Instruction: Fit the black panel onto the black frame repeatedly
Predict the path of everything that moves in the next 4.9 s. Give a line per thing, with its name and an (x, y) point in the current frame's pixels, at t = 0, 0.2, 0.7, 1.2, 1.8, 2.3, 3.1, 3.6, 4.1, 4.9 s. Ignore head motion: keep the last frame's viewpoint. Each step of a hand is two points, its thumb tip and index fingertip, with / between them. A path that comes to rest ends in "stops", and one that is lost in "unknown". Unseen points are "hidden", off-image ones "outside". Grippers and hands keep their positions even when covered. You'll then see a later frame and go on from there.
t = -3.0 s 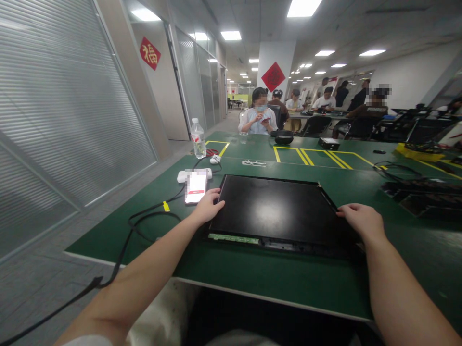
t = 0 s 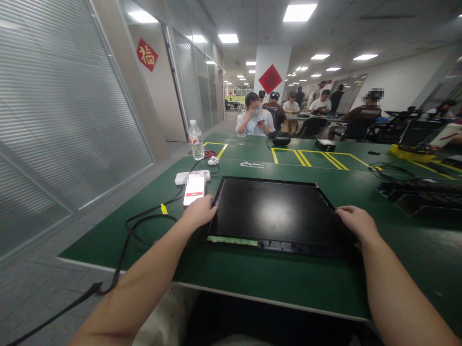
black frame with green circuit strip: (277, 245) (277, 246) (277, 243) (279, 239) (277, 235) (276, 235) (278, 238) (278, 239) stops
left hand: (215, 206)/(214, 202) (214, 207)/(214, 207) (212, 201)/(215, 201) (221, 197)/(219, 191) (221, 191)/(217, 186) (219, 191)/(215, 185) (224, 191)/(221, 189) (225, 191)/(223, 188) (226, 195)/(224, 191) (227, 195)/(226, 186)

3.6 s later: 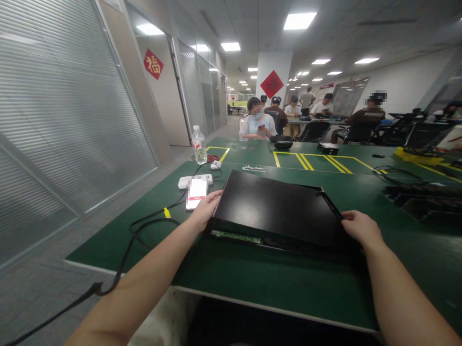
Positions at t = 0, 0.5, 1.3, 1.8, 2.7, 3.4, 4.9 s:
black panel: (278, 209) (278, 209) (277, 205) (278, 199) (280, 196) (292, 194) (398, 203)
left hand: (227, 195)/(225, 192) (228, 199)/(226, 195) (229, 199)/(228, 190) (229, 198)/(228, 185) (222, 193)/(221, 182) (224, 192)/(228, 191) (233, 216)/(237, 213)
right hand: (343, 223)/(339, 216) (343, 222)/(340, 216) (338, 218)/(336, 214) (336, 211)/(336, 213) (346, 202)/(337, 206) (375, 204)/(367, 189) (376, 212)/(406, 209)

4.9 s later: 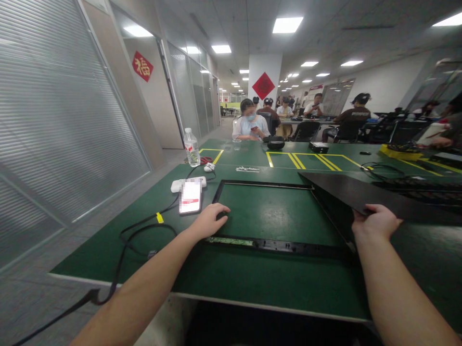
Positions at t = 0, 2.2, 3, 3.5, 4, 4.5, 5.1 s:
black panel: (383, 197) (360, 193) (279, 186) (268, 193) (260, 197) (261, 201) (264, 204)
left hand: (227, 218)/(232, 215) (227, 216)/(231, 213) (216, 197)/(215, 196) (204, 194)/(208, 184) (202, 197)/(206, 187) (204, 202)/(204, 193) (210, 205)/(208, 196)
right hand: (363, 207)/(390, 203) (360, 201)/(367, 195) (355, 200)/(348, 187) (332, 207)/(324, 198) (328, 206)/(325, 203) (332, 207)/(331, 204) (335, 209)/(338, 205)

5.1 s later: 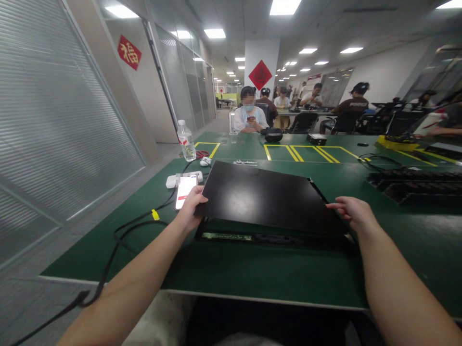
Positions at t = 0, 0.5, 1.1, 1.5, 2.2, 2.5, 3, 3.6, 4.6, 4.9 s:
black panel: (263, 198) (264, 198) (268, 200) (269, 202) (267, 201) (268, 201) (270, 202) (269, 203) (271, 208) (271, 208)
left hand: (207, 201)/(205, 191) (210, 201)/(209, 192) (218, 204)/(216, 195) (222, 200)/(218, 195) (221, 199)/(224, 190) (223, 199)/(225, 190) (223, 197)/(225, 189) (223, 198)/(223, 188) (222, 207)/(219, 198) (221, 209)/(220, 201)
right hand: (334, 201)/(337, 198) (335, 202)/(337, 198) (329, 200)/(328, 200) (332, 203)/(327, 203) (327, 206)/(325, 205) (326, 208)/(325, 206) (327, 207)/(326, 207) stops

